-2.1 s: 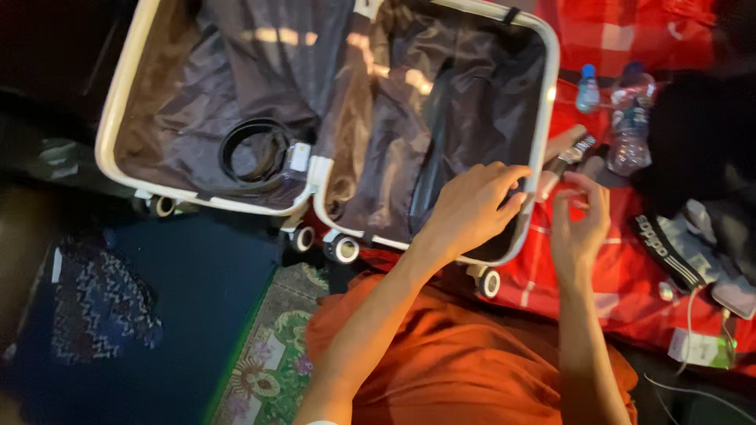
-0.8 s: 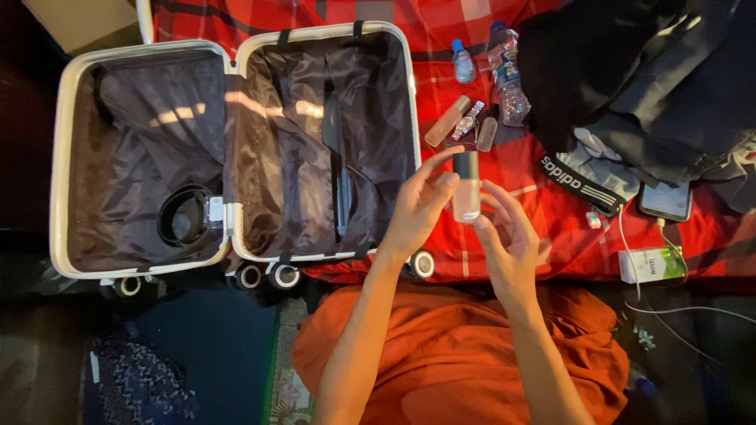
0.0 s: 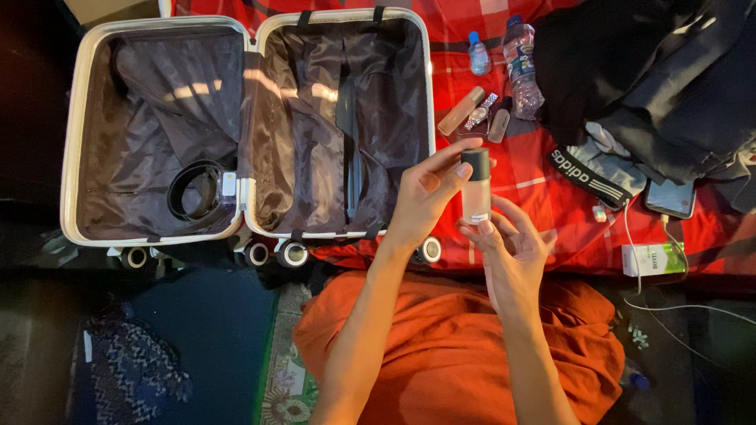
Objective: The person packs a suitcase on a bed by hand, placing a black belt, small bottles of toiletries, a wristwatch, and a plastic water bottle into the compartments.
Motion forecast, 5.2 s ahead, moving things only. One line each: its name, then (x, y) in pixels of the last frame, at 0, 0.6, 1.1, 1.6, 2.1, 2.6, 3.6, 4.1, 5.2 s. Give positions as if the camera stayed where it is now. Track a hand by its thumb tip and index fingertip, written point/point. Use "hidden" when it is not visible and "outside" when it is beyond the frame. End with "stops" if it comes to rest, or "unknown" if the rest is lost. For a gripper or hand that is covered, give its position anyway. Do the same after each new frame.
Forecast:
wide frosted bottle with black cap: (476, 185) (466, 183) (358, 174) (219, 198) (220, 194) (220, 192) (198, 190) stops
left hand: (470, 166)/(480, 143) (459, 196)/(455, 153) (346, 188)/(341, 151) (208, 213)/(186, 186) (206, 211)/(182, 184) (210, 206)/(192, 178) (346, 185)/(354, 171) (464, 144)/(470, 132) (480, 130)/(487, 129)
right hand: (484, 221)/(489, 196) (467, 223)/(484, 199) (349, 230)/(356, 201) (284, 249)/(268, 230) (239, 247)/(220, 231) (242, 242)/(225, 227) (403, 185)/(398, 173) (496, 146)/(510, 133) (488, 154)/(505, 141)

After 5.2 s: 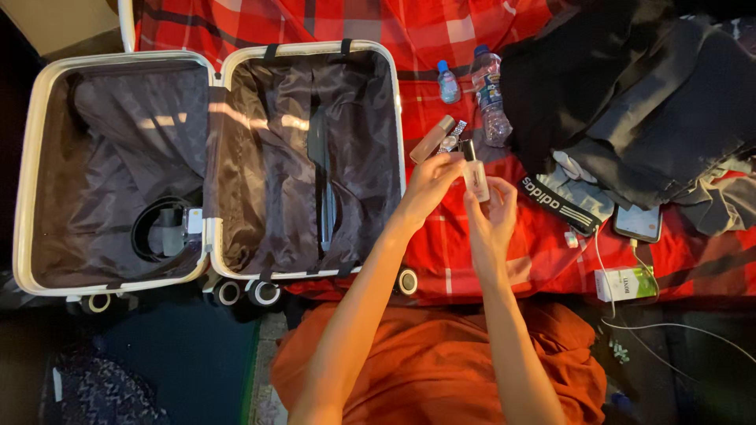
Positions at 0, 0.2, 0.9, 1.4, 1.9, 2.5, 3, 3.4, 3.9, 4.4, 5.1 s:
slim perfume bottle with black cap: (475, 172) (447, 190) (381, 251) (354, 268) (346, 270) (279, 278) (141, 267) (119, 265) (141, 261) (106, 255) (106, 255)
left hand: (461, 168)/(467, 166) (436, 180)/(446, 172) (364, 217)/(383, 201) (334, 257)/(346, 219) (324, 279)/(329, 225) (271, 303)/(273, 264) (136, 283)/(133, 253) (117, 277)/(116, 265) (128, 275)/(133, 265) (84, 285)/(82, 271) (315, 201)/(318, 191)
right hand: (469, 193)/(485, 180) (450, 216)/(458, 201) (388, 283)/(396, 254) (364, 299)/(367, 270) (362, 307)/(361, 276) (293, 315)/(298, 291) (212, 342)/(203, 329) (196, 337)/(189, 329) (189, 328)/(182, 321) (143, 311)/(137, 300) (329, 218)/(323, 203)

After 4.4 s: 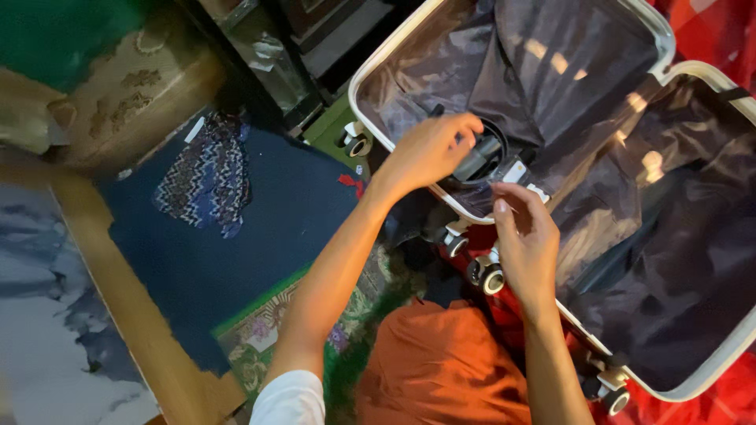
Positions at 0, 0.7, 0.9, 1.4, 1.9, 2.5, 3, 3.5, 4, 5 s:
silver wristwatch: outside outside outside outside outside outside outside (752, 349) outside (745, 346)
left hand: (470, 138)/(475, 126) (706, 263)/(719, 258) (751, 306)/outside (707, 315)/(698, 292) (746, 301)/(726, 282) outside outside (755, 379)/(751, 365) (739, 386)/(746, 360) (714, 374)/(738, 369)
right hand: (499, 203)/(498, 189) (706, 290)/(718, 273) outside (744, 316)/outside (731, 306)/outside outside outside outside outside outside

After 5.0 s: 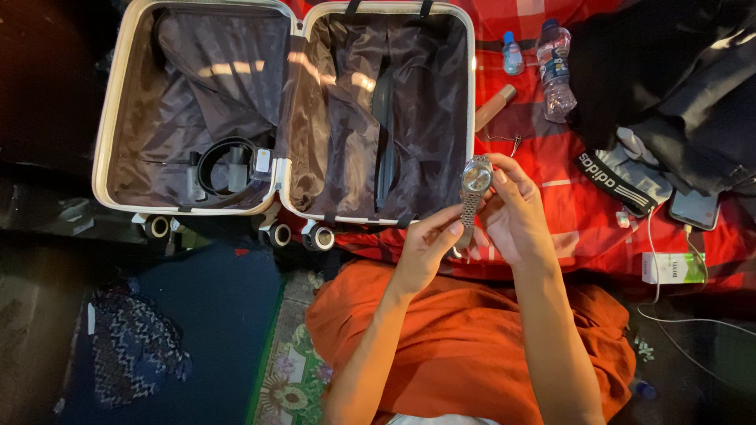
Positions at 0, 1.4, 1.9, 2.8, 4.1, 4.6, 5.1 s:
silver wristwatch: (475, 184) (320, 176) (208, 173) (228, 173) (215, 160) stops
metal nail clipper: (503, 139) (503, 139) (503, 139) (503, 139) (503, 139) (503, 147) (512, 155)
left hand: (461, 224)/(479, 205) (314, 189)/(318, 175) (206, 181)/(213, 174) (223, 181)/(215, 173) (471, 142)/(476, 132) (486, 156)/(492, 140) (502, 159)/(505, 133)
right hand: (500, 173)/(488, 157) (330, 189)/(325, 160) (223, 189)/(208, 160) (230, 172)/(207, 160) (508, 167)/(513, 155) (497, 154)/(513, 139) (527, 161)/(531, 151)

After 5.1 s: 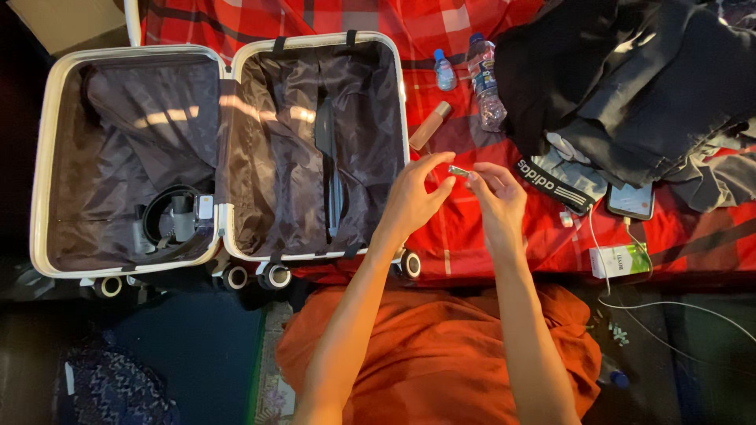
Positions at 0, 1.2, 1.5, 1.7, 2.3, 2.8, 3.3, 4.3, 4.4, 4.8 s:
metal nail clipper: (459, 172) (410, 210) (401, 217) (398, 227) (379, 242) (354, 241) (248, 234) (185, 265) (182, 266) hidden
left hand: (449, 179)/(447, 155) (403, 206)/(419, 182) (402, 220)/(406, 192) (395, 223)/(405, 202) (372, 236)/(378, 214) (350, 242)/(351, 216) (259, 246)/(249, 216) (194, 264)/(189, 260) (191, 266)/(186, 259) (205, 264)/(201, 251)
right hand: (473, 177)/(476, 167) (416, 228)/(422, 217) (407, 241)/(412, 226) (402, 249)/(404, 237) (393, 256)/(387, 253) (368, 255)/(366, 242) (281, 239)/(279, 228) (204, 251)/(193, 250) (204, 251)/(194, 251) (233, 248)/(225, 242)

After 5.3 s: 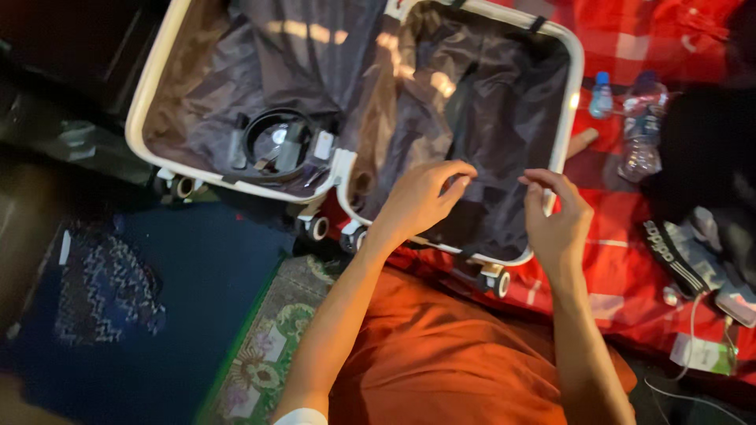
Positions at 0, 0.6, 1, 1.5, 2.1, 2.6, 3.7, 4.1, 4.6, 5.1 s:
plastic water bottle with blue cap: (643, 126) (643, 126) (680, 104) (612, 170) (643, 171) (586, 205) (615, 249) (597, 240) (537, 226) (384, 174)
left hand: (469, 181)/(472, 171) (613, 166)/(620, 161) (604, 162)/(607, 155) (602, 176)/(587, 162) (626, 144)/(629, 136) (560, 154)/(589, 136) (575, 221)/(600, 183) (556, 223)/(585, 163) (525, 190)/(561, 172) (400, 154)/(409, 117)
right hand: (535, 184)/(532, 172) (625, 160)/(670, 141) (624, 148)/(672, 144) (600, 220)/(593, 207) (605, 249)/(594, 218) (574, 263)/(519, 236) (593, 292)/(534, 273) (575, 279)/(515, 258) (526, 263)/(488, 246) (416, 223)/(392, 203)

